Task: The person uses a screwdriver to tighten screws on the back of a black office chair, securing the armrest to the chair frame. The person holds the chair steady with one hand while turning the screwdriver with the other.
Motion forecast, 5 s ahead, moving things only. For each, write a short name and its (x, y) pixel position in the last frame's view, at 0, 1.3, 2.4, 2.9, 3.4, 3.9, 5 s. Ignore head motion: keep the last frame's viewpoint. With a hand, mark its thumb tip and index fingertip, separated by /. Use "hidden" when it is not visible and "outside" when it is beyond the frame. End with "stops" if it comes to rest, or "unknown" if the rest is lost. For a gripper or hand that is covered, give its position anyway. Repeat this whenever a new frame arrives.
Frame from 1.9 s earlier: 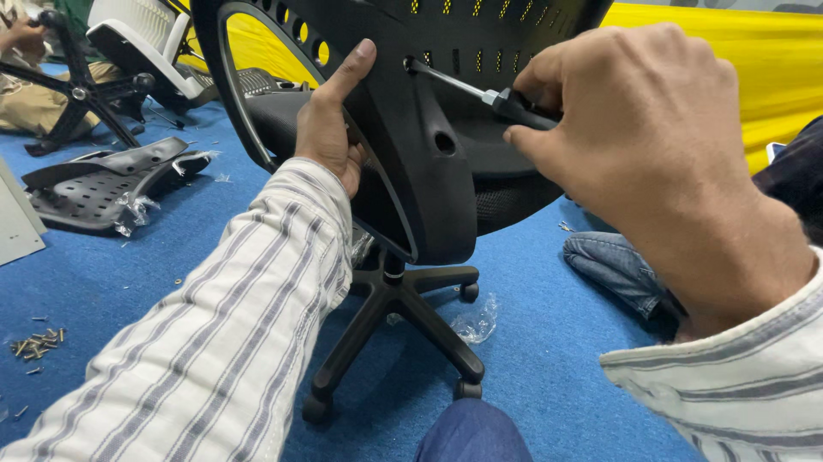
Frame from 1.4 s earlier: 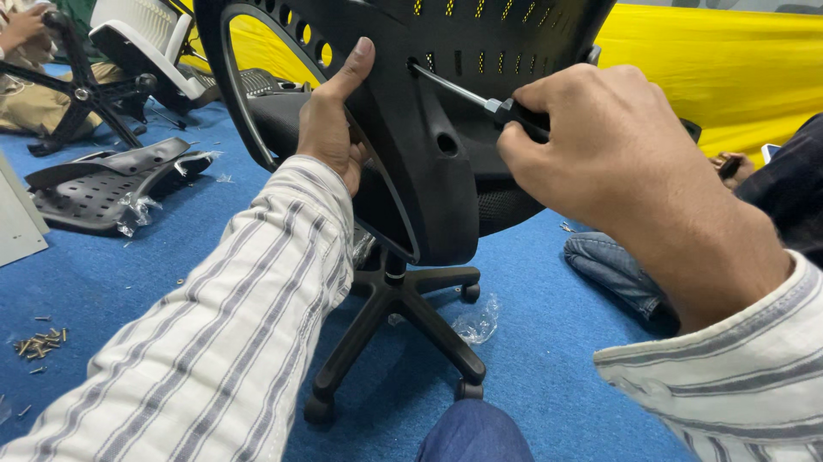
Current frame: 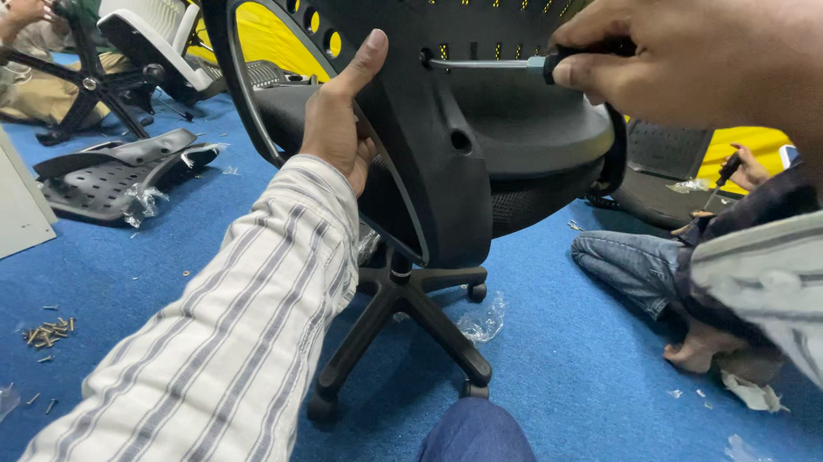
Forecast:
black-handled screwdriver: (556, 65) (506, 88) (422, 111) (402, 149) (454, 174) (417, 155) (419, 147)
black office chair: (444, 144) (438, 135) (388, 31) (432, 37) (446, 35) (465, 50) (460, 51)
left hand: (378, 51)/(387, 70) (361, 27)/(354, 71) (273, 24)/(313, 69) (298, 25)/(340, 65) (332, 34)/(367, 75) (329, 30)/(365, 74) (325, 24)/(366, 66)
right hand: (575, 80)/(584, 56) (505, 99)/(504, 77) (418, 123)/(429, 107) (396, 160)/(413, 154) (436, 180)/(446, 191) (417, 165)/(411, 160) (426, 148)/(431, 148)

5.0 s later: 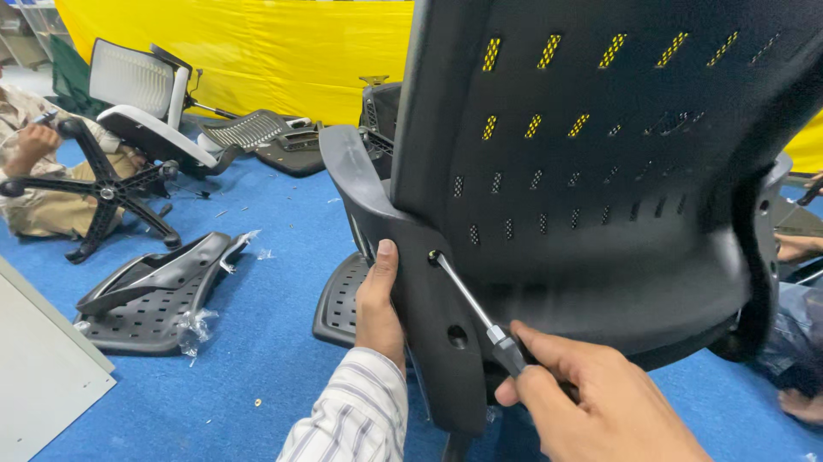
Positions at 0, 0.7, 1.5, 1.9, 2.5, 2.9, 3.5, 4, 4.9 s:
black-handled screwdriver: (508, 353) (513, 356) (506, 357) (502, 359) (515, 345) (521, 337) (524, 340) (531, 345) (511, 354)
right hand: (524, 374)/(517, 339) (515, 387)/(525, 332) (523, 398)/(524, 359) (517, 394)/(519, 355) (529, 383)/(524, 346) (526, 368)/(531, 320) (542, 371)/(543, 318) (539, 381)/(550, 330) (519, 396)/(525, 335)

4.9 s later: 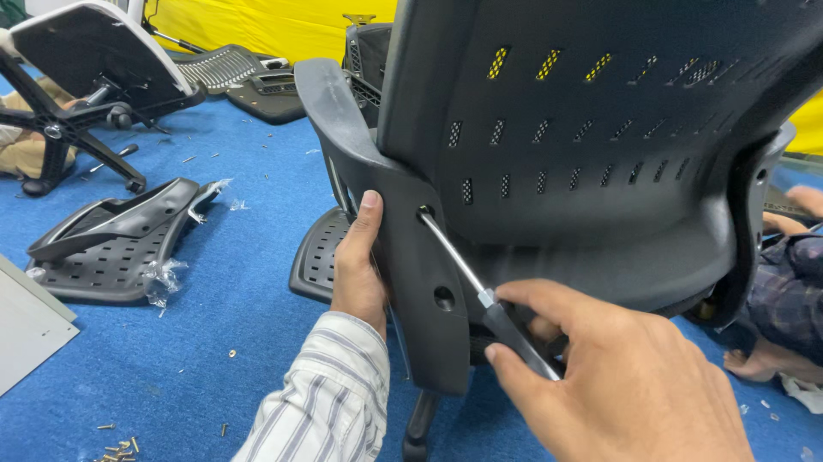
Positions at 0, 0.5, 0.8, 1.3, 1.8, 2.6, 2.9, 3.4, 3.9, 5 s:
black-handled screwdriver: (499, 318) (503, 320) (494, 330) (490, 331) (478, 335) (494, 330) (502, 323) (488, 330) (496, 319) (484, 327)
right hand: (506, 361)/(514, 300) (508, 334)/(522, 290) (496, 363)/(521, 313) (483, 356)/(498, 326) (503, 331)/(466, 337) (480, 355)/(495, 310) (487, 346)/(494, 301) (478, 348)/(506, 276) (494, 342)/(499, 302) (472, 350)/(488, 332)

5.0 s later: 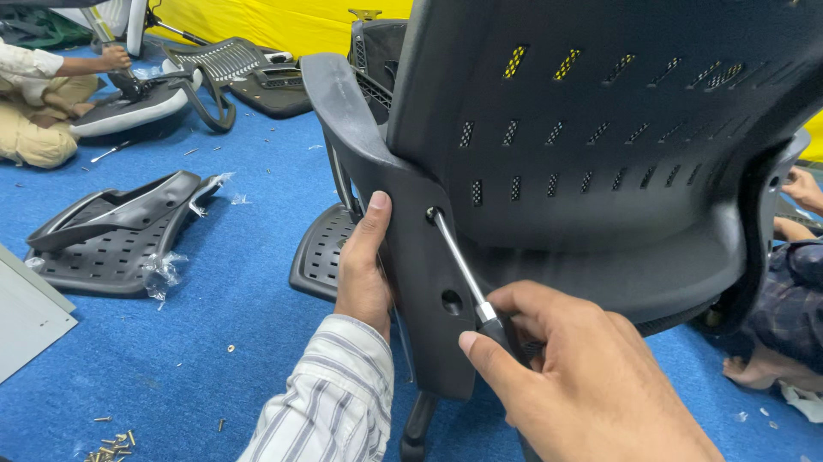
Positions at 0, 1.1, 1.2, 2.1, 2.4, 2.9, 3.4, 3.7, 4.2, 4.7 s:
black-handled screwdriver: (492, 330) (501, 333) (504, 332) (529, 350) (522, 314) (516, 292) (482, 226) (485, 228) (492, 237) (488, 235)
left hand: (379, 193)/(424, 203) (379, 193)/(424, 203) (379, 194)/(423, 206) (421, 213)/(326, 184) (415, 218)/(349, 195) (418, 218)/(307, 151) (415, 239)/(345, 173) (413, 248)/(357, 168) (411, 213)/(331, 140) (442, 136)/(408, 60)
right hand: (480, 352)/(495, 334) (483, 353)/(511, 324) (483, 349)/(516, 320) (500, 353)/(514, 354) (484, 312)/(494, 319) (463, 285)/(474, 282) (420, 239)/(441, 201) (422, 241)/(436, 198) (424, 248)/(436, 205) (419, 253)/(438, 205)

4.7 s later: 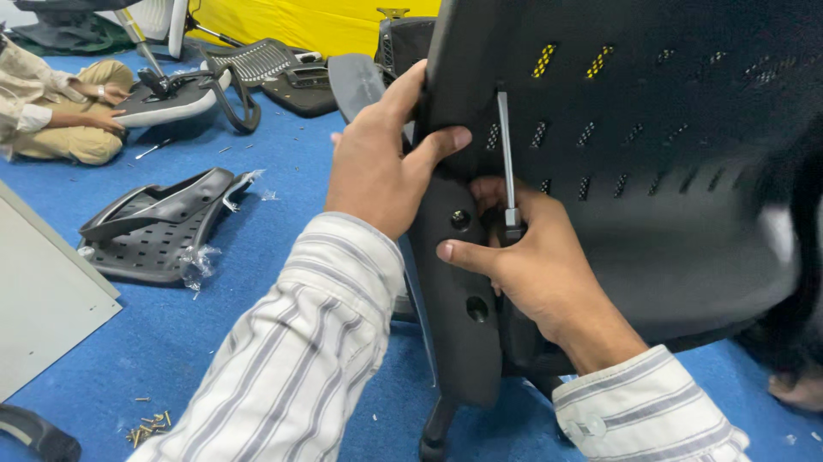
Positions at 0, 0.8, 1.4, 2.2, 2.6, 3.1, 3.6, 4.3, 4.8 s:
black-handled screwdriver: (513, 235) (514, 243) (522, 249) (557, 317) (546, 337) (529, 340) (520, 333) (530, 327) (529, 334)
left hand: (468, 134)/(433, 57) (456, 133)/(424, 59) (430, 164)/(326, 107) (394, 186)/(437, 194) (388, 180)/(437, 193) (384, 183)/(433, 191) (392, 184)/(440, 196) (395, 188)/(438, 206) (396, 189)/(438, 197)
right hand: (442, 253)/(462, 204) (438, 258)/(456, 199) (454, 261)/(465, 205) (517, 311)/(501, 268) (517, 343)/(479, 295) (489, 315)/(474, 321) (494, 309)/(467, 310) (502, 315)/(496, 332) (470, 321)/(475, 326)

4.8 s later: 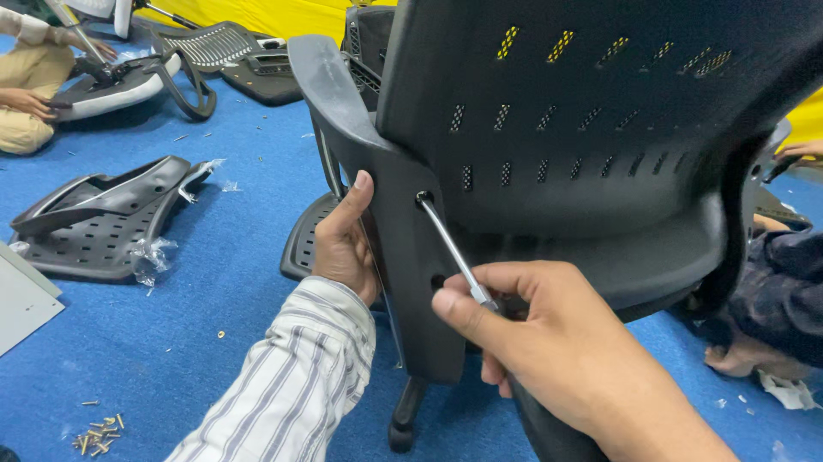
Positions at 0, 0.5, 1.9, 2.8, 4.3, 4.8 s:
black-handled screwdriver: (494, 314) (480, 339) (483, 321) (491, 328) (488, 323) (471, 322)
right hand: (437, 303)/(442, 309) (457, 295)/(443, 285) (448, 284)/(433, 287) (474, 283)/(448, 289) (475, 276)/(413, 245) (473, 264)/(425, 263)

